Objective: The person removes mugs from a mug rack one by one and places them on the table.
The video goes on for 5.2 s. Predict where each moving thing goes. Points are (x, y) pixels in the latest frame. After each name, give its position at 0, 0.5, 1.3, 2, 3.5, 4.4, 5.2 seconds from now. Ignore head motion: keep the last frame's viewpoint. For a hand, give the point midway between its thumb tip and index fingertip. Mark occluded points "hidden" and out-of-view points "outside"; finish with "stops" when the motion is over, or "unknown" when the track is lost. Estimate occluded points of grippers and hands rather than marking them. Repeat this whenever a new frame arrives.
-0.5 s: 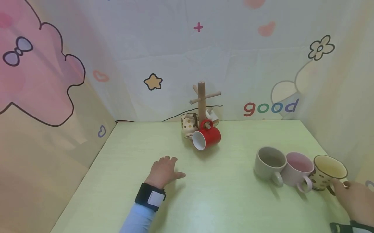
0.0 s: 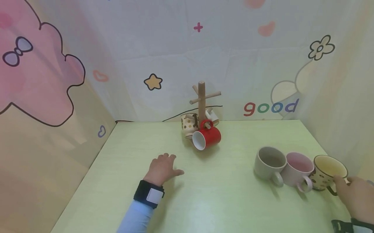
small cream spotted mug with brown handle: (189, 125) (189, 125) (189, 125) (189, 125) (192, 125) (192, 130) (193, 134)
left hand: (182, 162) (181, 155) (183, 137) (187, 126) (190, 120) (188, 123) (189, 125)

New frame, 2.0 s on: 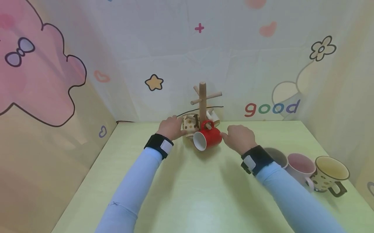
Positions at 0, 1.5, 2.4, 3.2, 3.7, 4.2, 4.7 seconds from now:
small cream spotted mug with brown handle: (191, 125) (193, 125) (193, 130) (194, 134) (194, 136) (195, 139) (196, 140)
right hand: (226, 136) (209, 134) (215, 132) (218, 130) stops

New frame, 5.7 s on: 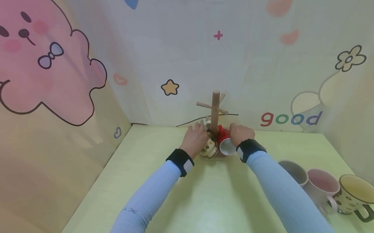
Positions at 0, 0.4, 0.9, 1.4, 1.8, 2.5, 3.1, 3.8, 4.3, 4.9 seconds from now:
left hand: (204, 136) (205, 135) (199, 133) (193, 135) (191, 138) (192, 145) (198, 146) (201, 144) (203, 143) (204, 141)
right hand: (231, 133) (233, 135) (232, 140) (231, 150) (233, 154) (236, 167) (236, 170) (236, 173) stops

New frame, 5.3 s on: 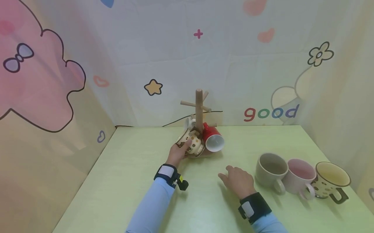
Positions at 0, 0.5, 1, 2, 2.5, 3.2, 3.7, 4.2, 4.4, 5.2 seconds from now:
small cream spotted mug with brown handle: (191, 144) (190, 144) (190, 145) (186, 147) (187, 148) (189, 150) (194, 154) (201, 160) (203, 162) (208, 166)
left hand: (191, 139) (191, 139) (190, 139) (187, 143) (186, 145) (190, 147) (196, 151) (202, 156) (205, 158) (209, 161)
right hand: (225, 169) (226, 170) (225, 170) (225, 170) (226, 170) (225, 170) (224, 170) (221, 167) (220, 167) (216, 172)

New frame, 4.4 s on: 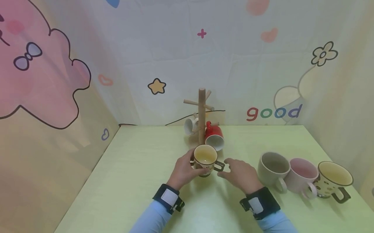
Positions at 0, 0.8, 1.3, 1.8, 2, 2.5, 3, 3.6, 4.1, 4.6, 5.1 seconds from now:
small cream spotted mug with brown handle: (205, 160) (210, 164) (209, 165) (210, 166) (211, 167) (218, 167) (232, 163) (246, 165) stops
left hand: (207, 156) (212, 159) (211, 160) (211, 160) (212, 160) (206, 159) (199, 161) (202, 161) stops
right hand: (222, 166) (218, 170) (219, 172) (219, 172) (219, 172) (224, 172) (236, 170) (248, 172) stops

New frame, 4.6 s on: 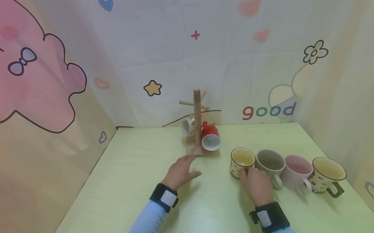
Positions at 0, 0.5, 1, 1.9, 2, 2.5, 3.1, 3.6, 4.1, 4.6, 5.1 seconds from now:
small cream spotted mug with brown handle: (242, 163) (242, 163) (232, 159) stops
left hand: (200, 162) (200, 162) (196, 159) (189, 144) (189, 142) (194, 133) (193, 135) (193, 135) (200, 138) (200, 141) (190, 133)
right hand: (245, 172) (245, 171) (245, 164) (218, 153) (216, 151) (217, 132) (216, 126) (212, 124) (213, 124) (214, 125) (210, 128)

